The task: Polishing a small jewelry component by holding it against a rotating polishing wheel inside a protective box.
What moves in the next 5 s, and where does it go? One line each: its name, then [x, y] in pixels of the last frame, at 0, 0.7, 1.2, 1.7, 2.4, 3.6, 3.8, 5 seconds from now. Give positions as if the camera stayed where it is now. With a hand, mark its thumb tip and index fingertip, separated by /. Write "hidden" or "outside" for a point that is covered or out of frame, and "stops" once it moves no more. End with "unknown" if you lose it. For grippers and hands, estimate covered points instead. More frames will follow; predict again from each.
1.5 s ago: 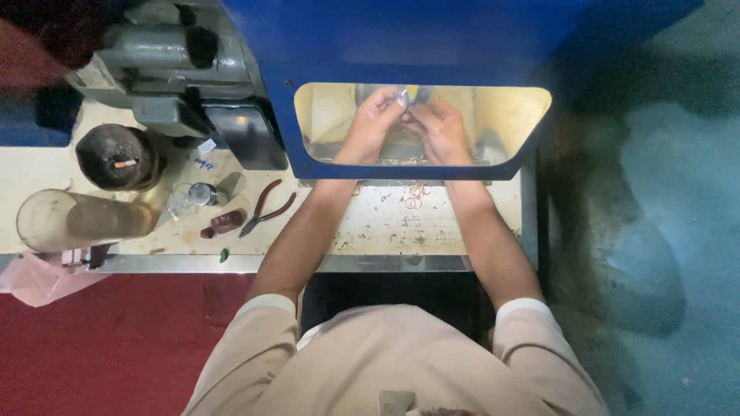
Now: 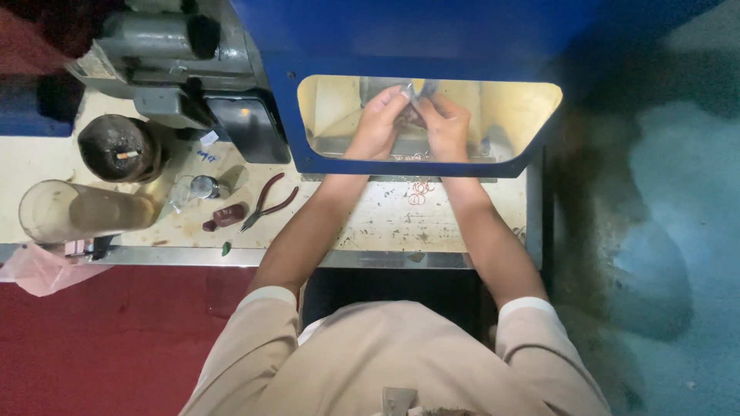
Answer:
small metal ring: [409, 91] [410, 94] [410, 100] [410, 101] [379, 83] [378, 81] [390, 87] [418, 95]
left hand: [409, 96]/[414, 92] [415, 96]/[416, 91] [415, 96]/[415, 92] [412, 102]/[411, 95] [378, 91]/[374, 95] [378, 82]/[373, 87] [387, 89]/[386, 83] [290, 121]/[202, 127]
right hand: [414, 95]/[415, 101] [415, 95]/[421, 103] [410, 103]/[421, 106] [408, 104]/[415, 103] [450, 88]/[446, 88] [406, 105]/[437, 70] [410, 98]/[434, 81] [422, 100]/[425, 97]

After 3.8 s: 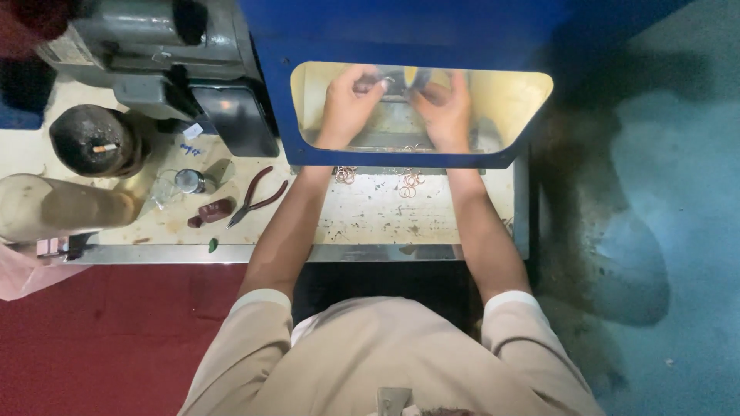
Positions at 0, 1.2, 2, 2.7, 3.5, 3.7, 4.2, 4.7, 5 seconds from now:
small metal ring: [386, 82] [413, 92] [411, 96] [415, 95] [413, 97] [414, 98] [414, 99] [423, 103] [420, 104]
black smartphone in green case: [236, 119] [233, 119] outside outside outside outside outside outside outside
left hand: [383, 84]/[383, 78] [287, 113]/[194, 117] outside outside outside outside outside outside outside
right hand: [406, 93]/[429, 78] [416, 97]/[419, 94] [414, 97]/[413, 99] [418, 94]/[416, 96] [418, 96]/[417, 97] [418, 96]/[418, 99] [418, 95]/[418, 100] [426, 98]/[424, 97] [424, 97]/[422, 97]

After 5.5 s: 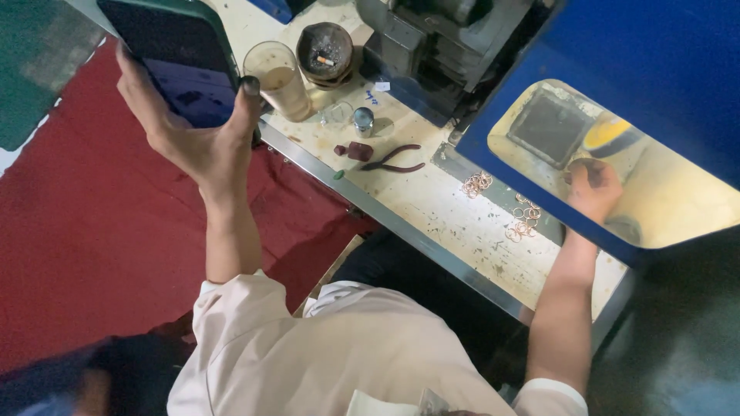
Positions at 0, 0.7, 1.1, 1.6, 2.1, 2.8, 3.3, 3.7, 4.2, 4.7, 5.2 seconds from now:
small metal ring: [571, 168] [573, 168] [575, 165] [574, 160] [572, 159] [575, 157] [572, 151] [578, 160] [575, 155] [575, 153] [580, 159]
black smartphone in green case: [179, 62] [242, 81] [407, 100] [432, 94] stops
left hand: [248, 78]/[119, 50] [291, 110]/[209, 57] [428, 125]/[386, 75] [459, 115]/[404, 75] [467, 167]/[457, 153] [582, 154]/[583, 154] [575, 150]/[583, 145] [572, 157]/[579, 155] [575, 153]/[576, 149] [576, 150]/[576, 146] [575, 157]/[582, 152]

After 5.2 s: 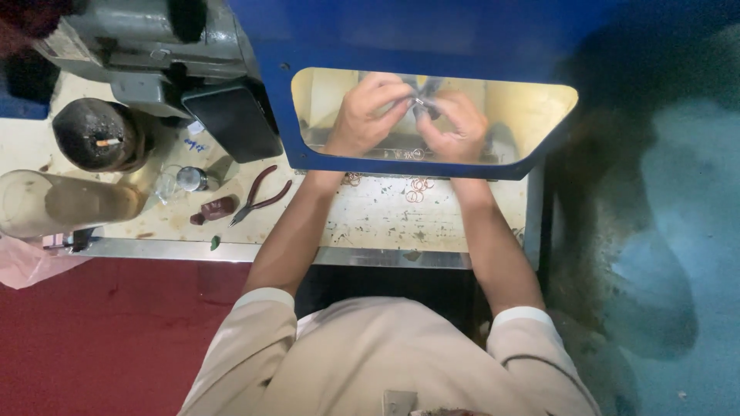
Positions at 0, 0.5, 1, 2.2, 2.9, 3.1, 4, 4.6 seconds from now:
small metal ring: [416, 101] [415, 89] [416, 86] [431, 99] [425, 127] [399, 199] [411, 257] [383, 177]
left hand: [411, 100]/[413, 93] [409, 88]/[413, 84] [418, 85]/[416, 80] [432, 98]/[439, 97] [396, 122]/[391, 116] [390, 202]/[390, 190] [413, 254]/[416, 246] [379, 173]/[379, 165]
right hand: [421, 103]/[421, 98] [422, 91]/[426, 109] [422, 89]/[424, 98] [432, 92]/[433, 103] [429, 129]/[434, 127] [404, 202]/[407, 199] [411, 267]/[421, 262] [388, 177]/[386, 178]

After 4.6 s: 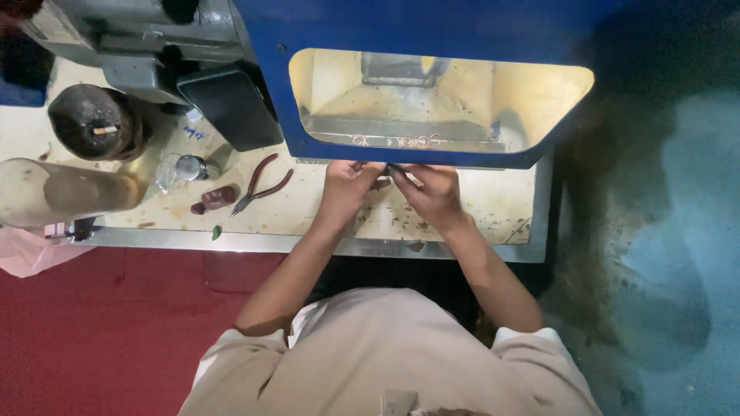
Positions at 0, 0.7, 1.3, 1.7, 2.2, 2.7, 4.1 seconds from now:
small metal ring: [387, 169] [389, 106] [390, 57] [415, 75] [422, 81] [424, 68] [429, 92]
left hand: [383, 164]/[383, 156] [366, 43]/[378, 48] [387, 60]/[392, 57] [405, 75]/[411, 74] [416, 82]/[421, 85] [419, 71]/[424, 67] [420, 93]/[425, 86]
right hand: [392, 169]/[390, 170] [407, 57]/[445, 60] [418, 78]/[446, 58] [423, 82]/[422, 70] [427, 79]/[425, 80] [426, 70]/[426, 66] [430, 92]/[434, 89]

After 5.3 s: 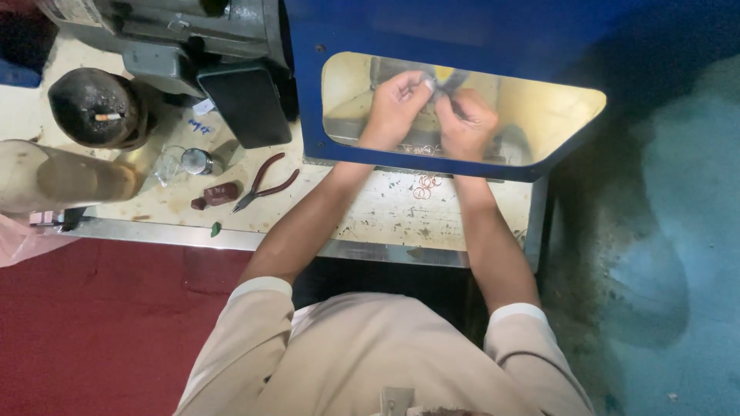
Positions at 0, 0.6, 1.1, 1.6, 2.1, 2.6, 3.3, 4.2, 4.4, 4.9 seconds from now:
small metal ring: [435, 88] [440, 103] [440, 99] [435, 92] [428, 90] [435, 93] [432, 98] [440, 98] [433, 91] [434, 92]
left hand: [432, 85]/[436, 84] [435, 106]/[439, 96] [435, 101]/[440, 94] [430, 90]/[435, 82] [426, 88]/[428, 87] [432, 91]/[436, 88] [424, 100]/[429, 91] [433, 99]/[437, 94] [429, 93]/[436, 88] [434, 91]/[436, 86]

